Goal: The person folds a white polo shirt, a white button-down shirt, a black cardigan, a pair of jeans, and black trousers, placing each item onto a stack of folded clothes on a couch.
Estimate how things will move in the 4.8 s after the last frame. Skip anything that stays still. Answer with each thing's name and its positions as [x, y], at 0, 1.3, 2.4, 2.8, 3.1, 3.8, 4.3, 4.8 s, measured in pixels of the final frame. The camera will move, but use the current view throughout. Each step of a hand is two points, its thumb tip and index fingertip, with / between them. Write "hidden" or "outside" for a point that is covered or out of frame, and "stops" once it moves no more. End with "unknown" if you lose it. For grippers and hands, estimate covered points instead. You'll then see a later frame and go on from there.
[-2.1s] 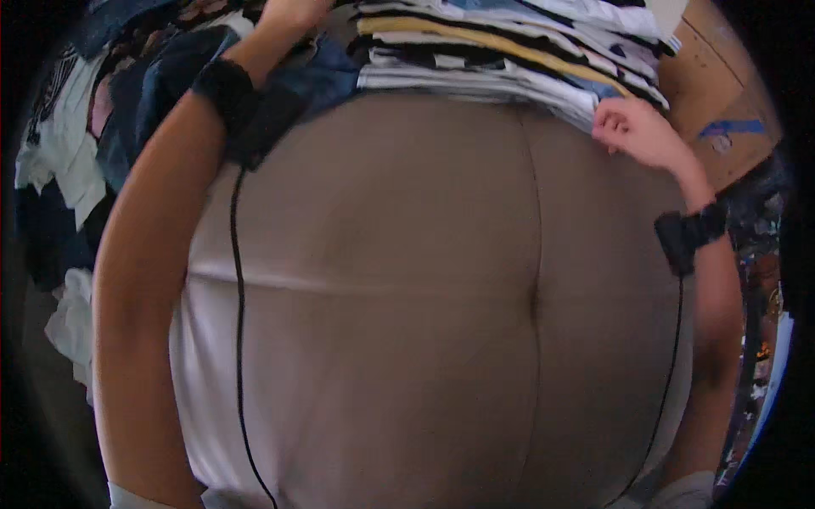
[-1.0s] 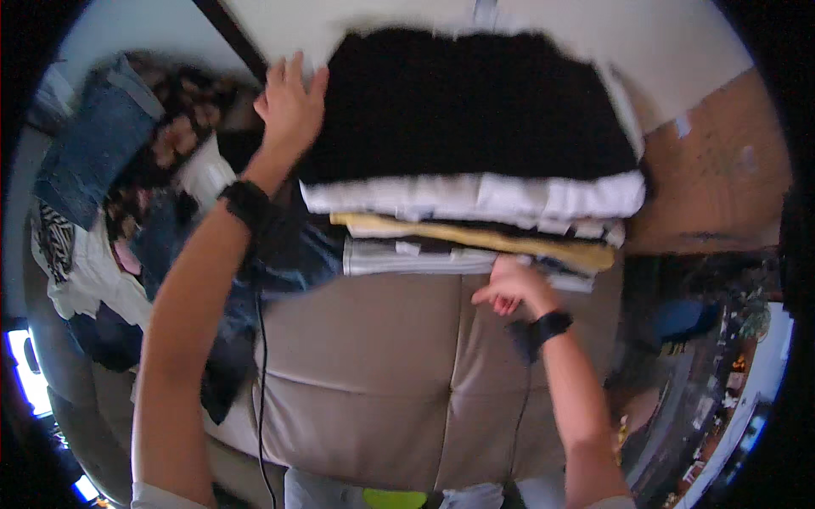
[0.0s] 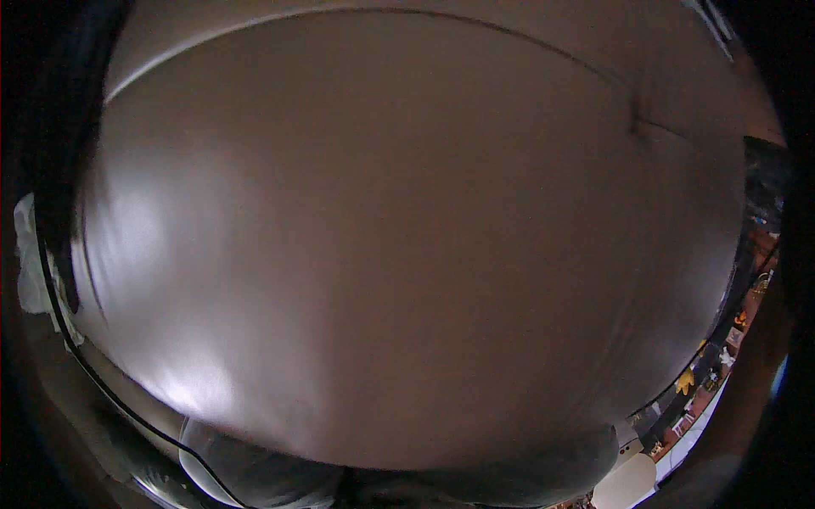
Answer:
left hand: outside [118, 231]/[104, 176] [206, 316]/[171, 230] [90, 140]/[76, 124] unknown
right hand: [760, 166]/[764, 185] [713, 178]/[722, 162] [608, 349]/[660, 279] [599, 371]/[656, 307] [591, 376]/[658, 315] [620, 498]/[677, 478] unknown

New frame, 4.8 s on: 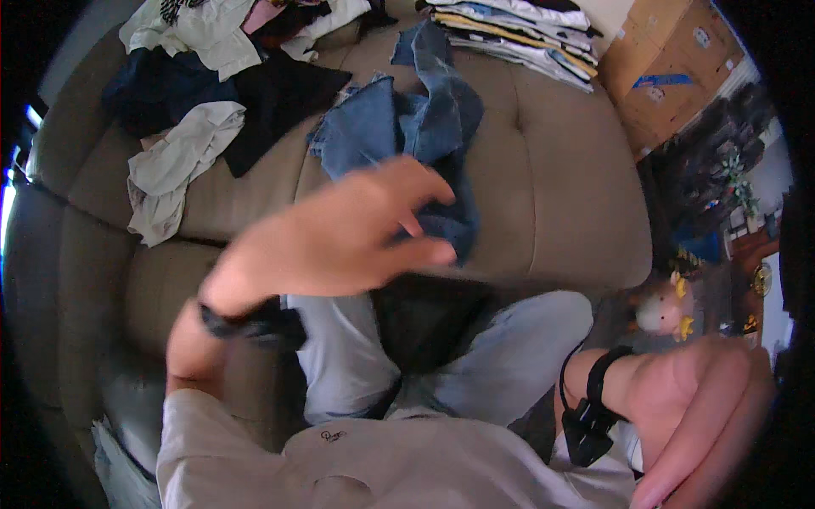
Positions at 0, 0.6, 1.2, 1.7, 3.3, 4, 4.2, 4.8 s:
blue distressed jeans: [401, 140] [401, 140] [404, 154] [440, 149] [452, 176] [446, 184] [436, 197] [430, 186]
left hand: [432, 252]/[438, 190] outside [370, 98]/[364, 109] [461, 188]/[458, 202] [445, 212]/[451, 189] [291, 102]/[290, 97] [288, 89]/[285, 93] [309, 158]/[285, 136]

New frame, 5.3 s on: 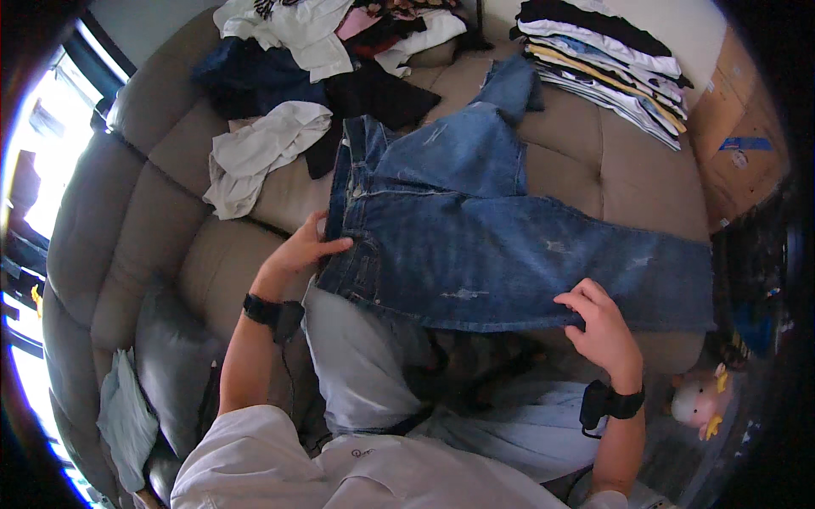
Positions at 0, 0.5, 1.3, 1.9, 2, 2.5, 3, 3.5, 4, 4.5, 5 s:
blue distressed jeans: [478, 223] [454, 243] [445, 251] [418, 224] [421, 228] [433, 218] [467, 258] [467, 277] [461, 276] [465, 271] [517, 193]
left hand: [346, 235]/[332, 215] [290, 291]/[277, 244] [300, 216]/[286, 188] [288, 226]/[290, 218] [288, 226]/[290, 215] [294, 218]/[297, 206] [265, 182]/[267, 170] [248, 238]/[251, 240] [264, 309]/[271, 302] [299, 263]/[312, 269] [318, 135]/[300, 127]
right hand: [567, 329]/[560, 302] [581, 341]/[584, 323] [595, 148]/[593, 130] [540, 92]/[507, 66] [540, 92]/[508, 67] [599, 93]/[596, 86] [738, 185]/[736, 172] [715, 299]/[717, 282] [715, 282]/[717, 290] [703, 264]/[700, 275] [740, 281]/[735, 297]

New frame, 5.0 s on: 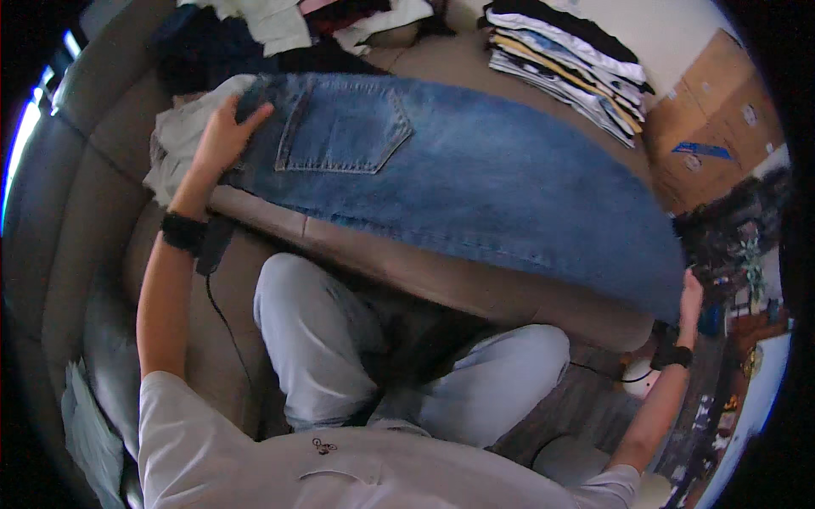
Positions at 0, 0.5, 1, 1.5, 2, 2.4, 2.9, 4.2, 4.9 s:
blue distressed jeans: [478, 178] [476, 220] [469, 236] [468, 248] [465, 258] [473, 255] [488, 253] [486, 219] [477, 201]
left hand: [275, 108]/[256, 100] [305, 143]/[283, 152] [314, 122]/[291, 122] [319, 127]/[307, 128] [477, 156]/[477, 150] [495, 144]/[491, 142] [483, 139]/[480, 127] [395, 262]/[397, 250] [545, 265]/[547, 225]
right hand: [689, 273]/[683, 286] [656, 291]/[660, 304] [658, 281]/[658, 293] [663, 277]/[672, 281] [656, 280]/[664, 286] [663, 288]/[670, 295] [663, 286]/[666, 292] [667, 316]/[663, 329] [654, 16]/outside

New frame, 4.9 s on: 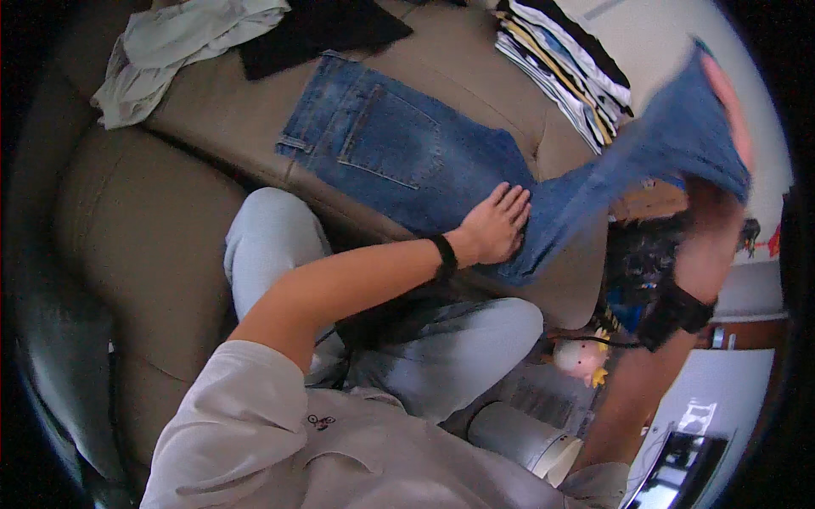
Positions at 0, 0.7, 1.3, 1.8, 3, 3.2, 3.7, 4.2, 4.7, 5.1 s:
blue distressed jeans: [471, 172] [419, 164] [418, 179] [407, 177] [496, 165] [526, 154] [553, 134] stops
black trousers: [325, 28] [325, 28] [325, 28] [325, 28] [325, 28] [325, 28] [325, 28] [327, 16] [340, 42] [386, 102]
left hand: [520, 244]/[526, 207] [506, 262]/[523, 239] [479, 253]/[500, 231] [471, 254]/[494, 235] [428, 191]/[472, 162] [472, 167]/[502, 144] [523, 143]/[540, 126] [369, 39]/[358, 3] [379, 74]/[374, 74] [457, 133]/[443, 129]
right hand: [715, 105]/[701, 67] [559, 169]/[555, 164] [531, 189]/[528, 182] [516, 189]/[519, 190] [496, 259]/[532, 223] [525, 238]/[557, 213] [504, 250]/[530, 220] [506, 218]/[534, 199] [499, 192]/[529, 181] [478, 194]/[501, 143]

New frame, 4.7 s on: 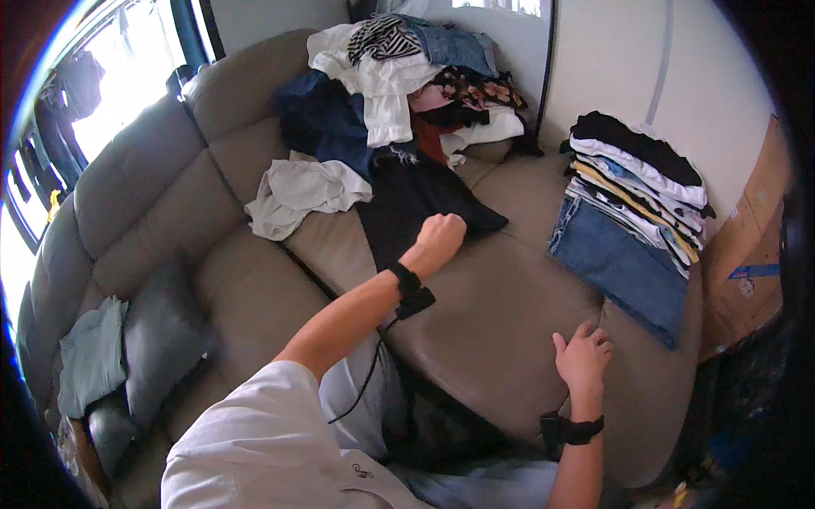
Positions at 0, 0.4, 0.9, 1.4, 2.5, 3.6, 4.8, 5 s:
black trousers: [418, 210] [437, 261] [457, 279] [464, 296] [521, 334] [501, 318] [493, 324] [488, 321]
dark blue frayed jeans: [325, 121] [325, 121] [325, 121] [361, 168] [379, 199] [386, 181] [398, 168] [389, 168]
crumpled off-white garment: [303, 193] [303, 193] [303, 193] [303, 193] [288, 232] [321, 151] [425, 182] [411, 177]
left hand: [451, 237]/[447, 237] [499, 286]/[487, 282] [450, 225]/[437, 214] [413, 207]/[401, 199] [392, 240]/[387, 231] [337, 120]/[327, 95] [393, 164]/[385, 150] [388, 228]/[390, 214]
right hand: [556, 338]/[591, 324] [519, 340]/[542, 290] [482, 290]/[500, 279] [505, 321]/[510, 325] [587, 363]/[595, 349] [589, 361]/[599, 354] [581, 372]/[592, 361] [582, 374]/[597, 358]

